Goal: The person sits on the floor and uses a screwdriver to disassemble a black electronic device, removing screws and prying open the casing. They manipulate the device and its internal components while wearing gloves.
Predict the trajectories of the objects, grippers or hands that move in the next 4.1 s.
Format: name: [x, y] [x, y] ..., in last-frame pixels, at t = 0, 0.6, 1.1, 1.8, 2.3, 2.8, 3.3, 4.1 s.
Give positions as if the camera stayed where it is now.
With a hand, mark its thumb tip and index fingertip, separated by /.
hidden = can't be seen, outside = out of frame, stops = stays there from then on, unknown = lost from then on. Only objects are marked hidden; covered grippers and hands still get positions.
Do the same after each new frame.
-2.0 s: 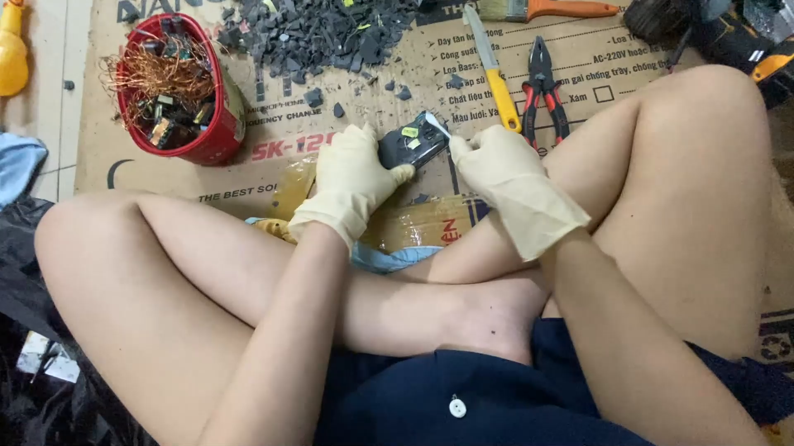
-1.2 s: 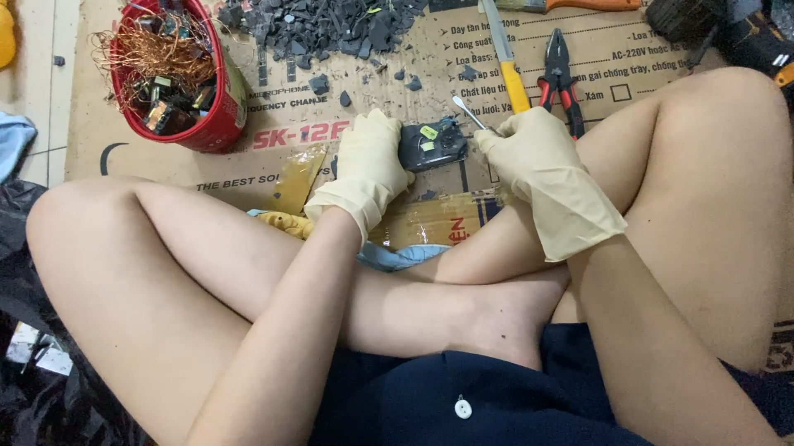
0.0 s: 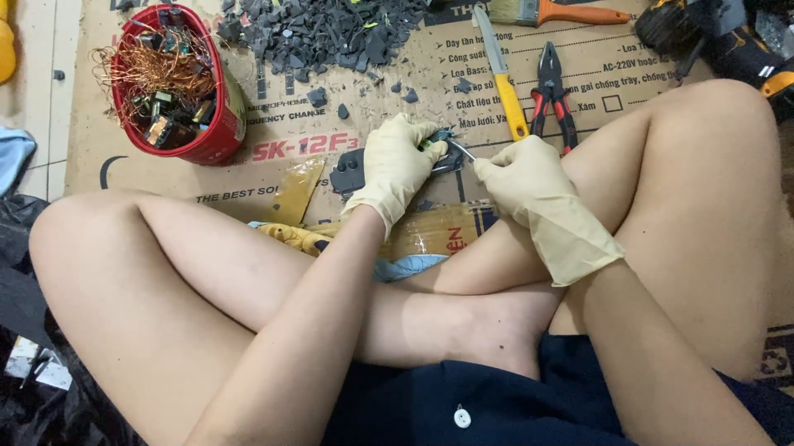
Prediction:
black electronic device: [399, 162] [397, 162] [396, 166] [394, 165] [380, 166] [392, 169] [399, 169] [398, 169]
flathead screwdriver: [476, 161] [476, 163] [471, 172] [460, 175] [447, 158] [466, 134] [450, 186] [434, 187]
left hand: [439, 148]/[437, 133] [438, 150]/[437, 135] [436, 152]/[436, 136] [435, 149]/[433, 133] [434, 153]/[434, 139] [438, 154]/[430, 128] [394, 192]/[368, 159] [391, 193]/[369, 154]
right hand: [483, 167]/[482, 182] [479, 174]/[483, 181] [475, 181]/[470, 192] [455, 179]/[457, 191] [457, 146]/[462, 161] [468, 148]/[465, 167] [451, 195]/[451, 184] [434, 195]/[433, 194]

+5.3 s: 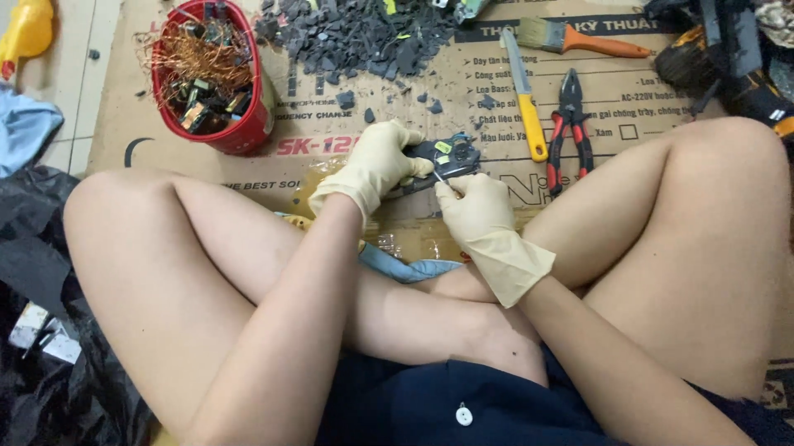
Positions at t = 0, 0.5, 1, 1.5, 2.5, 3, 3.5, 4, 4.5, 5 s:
flathead screwdriver: [449, 191] [449, 185] [446, 188] [446, 187] [445, 186] [444, 189] [469, 176] [459, 163] [459, 166] [452, 168]
left hand: [427, 173]/[422, 140] [428, 161]/[424, 160] [431, 149]/[413, 150] [419, 131]/[420, 143] [425, 150]/[417, 152] [429, 158]/[424, 156] [426, 193]/[410, 165] [426, 192]/[414, 168] [426, 182]/[412, 162] [428, 175]/[411, 160]
right hand: [441, 187]/[442, 190] [440, 187]/[439, 192] [442, 187]/[440, 192] [438, 190]/[439, 195] [441, 191]/[438, 194] [441, 193]/[437, 197] [469, 185]/[467, 174] [463, 169]/[459, 167] [454, 178]/[454, 170] [445, 178]/[450, 176]

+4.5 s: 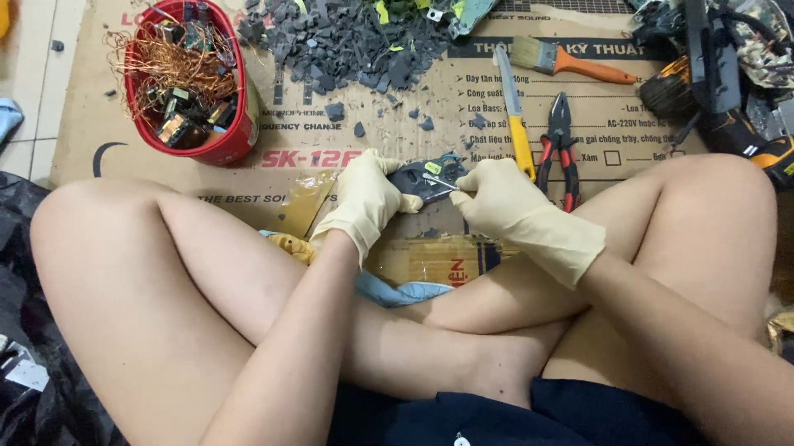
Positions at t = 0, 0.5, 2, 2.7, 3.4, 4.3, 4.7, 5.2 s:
flathead screwdriver: [459, 188] [450, 188] [438, 200] [436, 201] [433, 201] [435, 199] [469, 165] [487, 212]
left hand: [424, 201]/[409, 180] [426, 195]/[408, 178] [397, 143]/[391, 152] [475, 122]/[465, 123] [436, 49]/[386, 18] [410, 201]/[409, 165] [422, 204]/[421, 163] [417, 196]/[405, 163]
right hand: [454, 200]/[453, 191] [443, 198]/[448, 195] [433, 201]/[432, 210] [435, 212]/[439, 219] [427, 205]/[439, 221] [432, 201]/[430, 206] [476, 175]/[463, 189] [488, 227]/[487, 201]

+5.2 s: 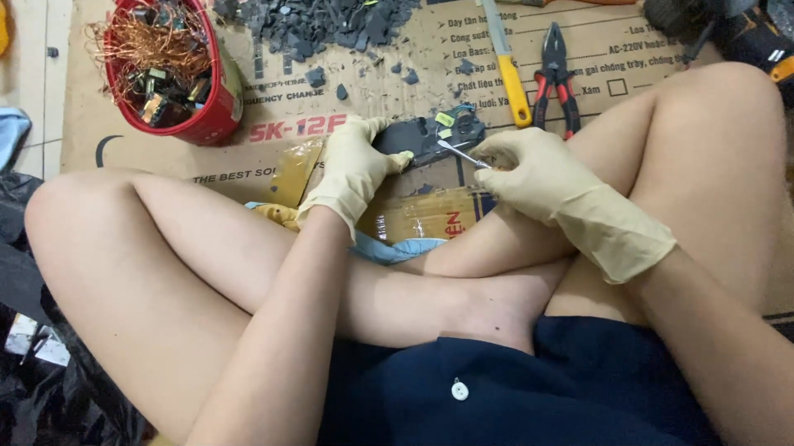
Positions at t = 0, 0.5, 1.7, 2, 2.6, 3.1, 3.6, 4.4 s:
flathead screwdriver: [478, 164] [469, 149] [440, 174] [466, 155] [454, 158] [446, 168] [435, 182] [449, 172]
left hand: [408, 159]/[394, 126] [412, 173]/[400, 136] [409, 157]/[393, 118] [400, 169]/[385, 125] [409, 165]/[396, 130] [416, 168]/[402, 130] [415, 176]/[404, 133] [416, 174]/[396, 122]
right hand: [479, 179]/[478, 152] [480, 146]/[468, 142] [445, 184]/[445, 180] [475, 161]/[478, 163] [463, 167]/[457, 156] [448, 177]/[446, 170] [434, 198]/[437, 179] [441, 176]/[443, 178]

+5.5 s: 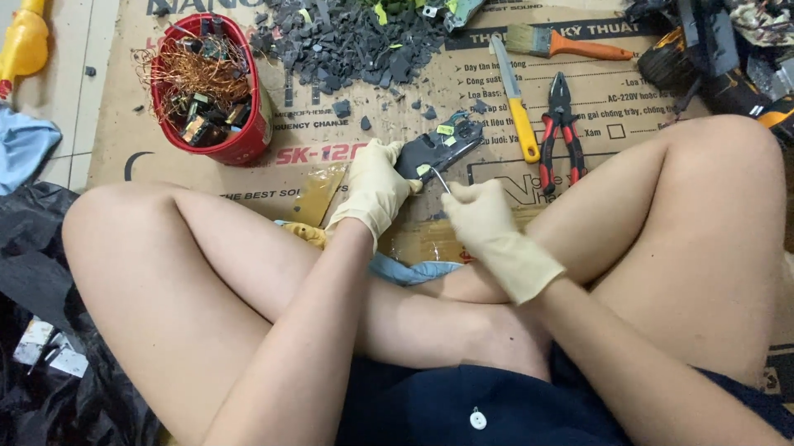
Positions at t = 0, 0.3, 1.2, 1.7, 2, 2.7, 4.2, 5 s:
flathead screwdriver: [450, 195] [445, 182] [458, 180] [458, 184] [455, 178] [467, 174] [451, 177] [459, 152]
left hand: [424, 188]/[406, 144] [427, 181]/[408, 138] [425, 182]/[403, 144] [446, 146]/[416, 144] [420, 124]/[402, 132] [419, 187]/[394, 155] [421, 170]/[423, 136] [393, 132]/[353, 92]
right hand: [448, 185]/[446, 198] [445, 211]/[448, 184] [443, 180]/[449, 174] [448, 188]/[447, 169] [443, 184]/[448, 165] [467, 183]/[463, 171] [445, 183]/[443, 181] [464, 160]/[455, 145]

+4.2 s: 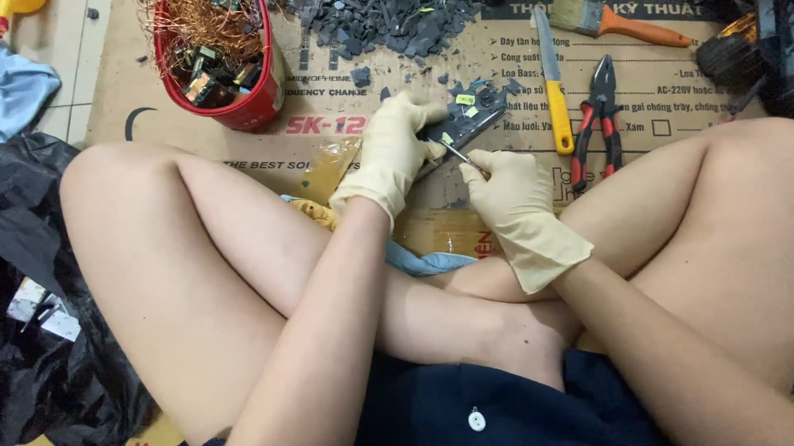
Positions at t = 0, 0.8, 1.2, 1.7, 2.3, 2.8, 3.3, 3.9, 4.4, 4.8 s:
black electronic device: [452, 128] [454, 131] [457, 128] [463, 129] [455, 124] [450, 122] [447, 122] [446, 122] [467, 115] [458, 128]
flathead screwdriver: [474, 165] [486, 139] [498, 153] [485, 165] [465, 158] [458, 155] [468, 157] [469, 154] [476, 152] [465, 152]
left hand: [442, 155]/[447, 118] [415, 111]/[375, 64] [465, 174]/[416, 129] [447, 171]/[424, 118] [441, 170]/[417, 123] [439, 166]/[417, 123] [443, 158]/[417, 123] [443, 156]/[417, 130] [465, 108]/[434, 115] [416, 96]/[417, 107]
right hand: [467, 170]/[464, 169] [492, 148]/[483, 130] [498, 161]/[497, 146] [478, 169]/[483, 179] [465, 167]/[474, 181] [463, 163]/[463, 171] [471, 145]/[484, 153] [457, 158]/[466, 168] [469, 158]/[467, 171] [459, 156]/[464, 170]

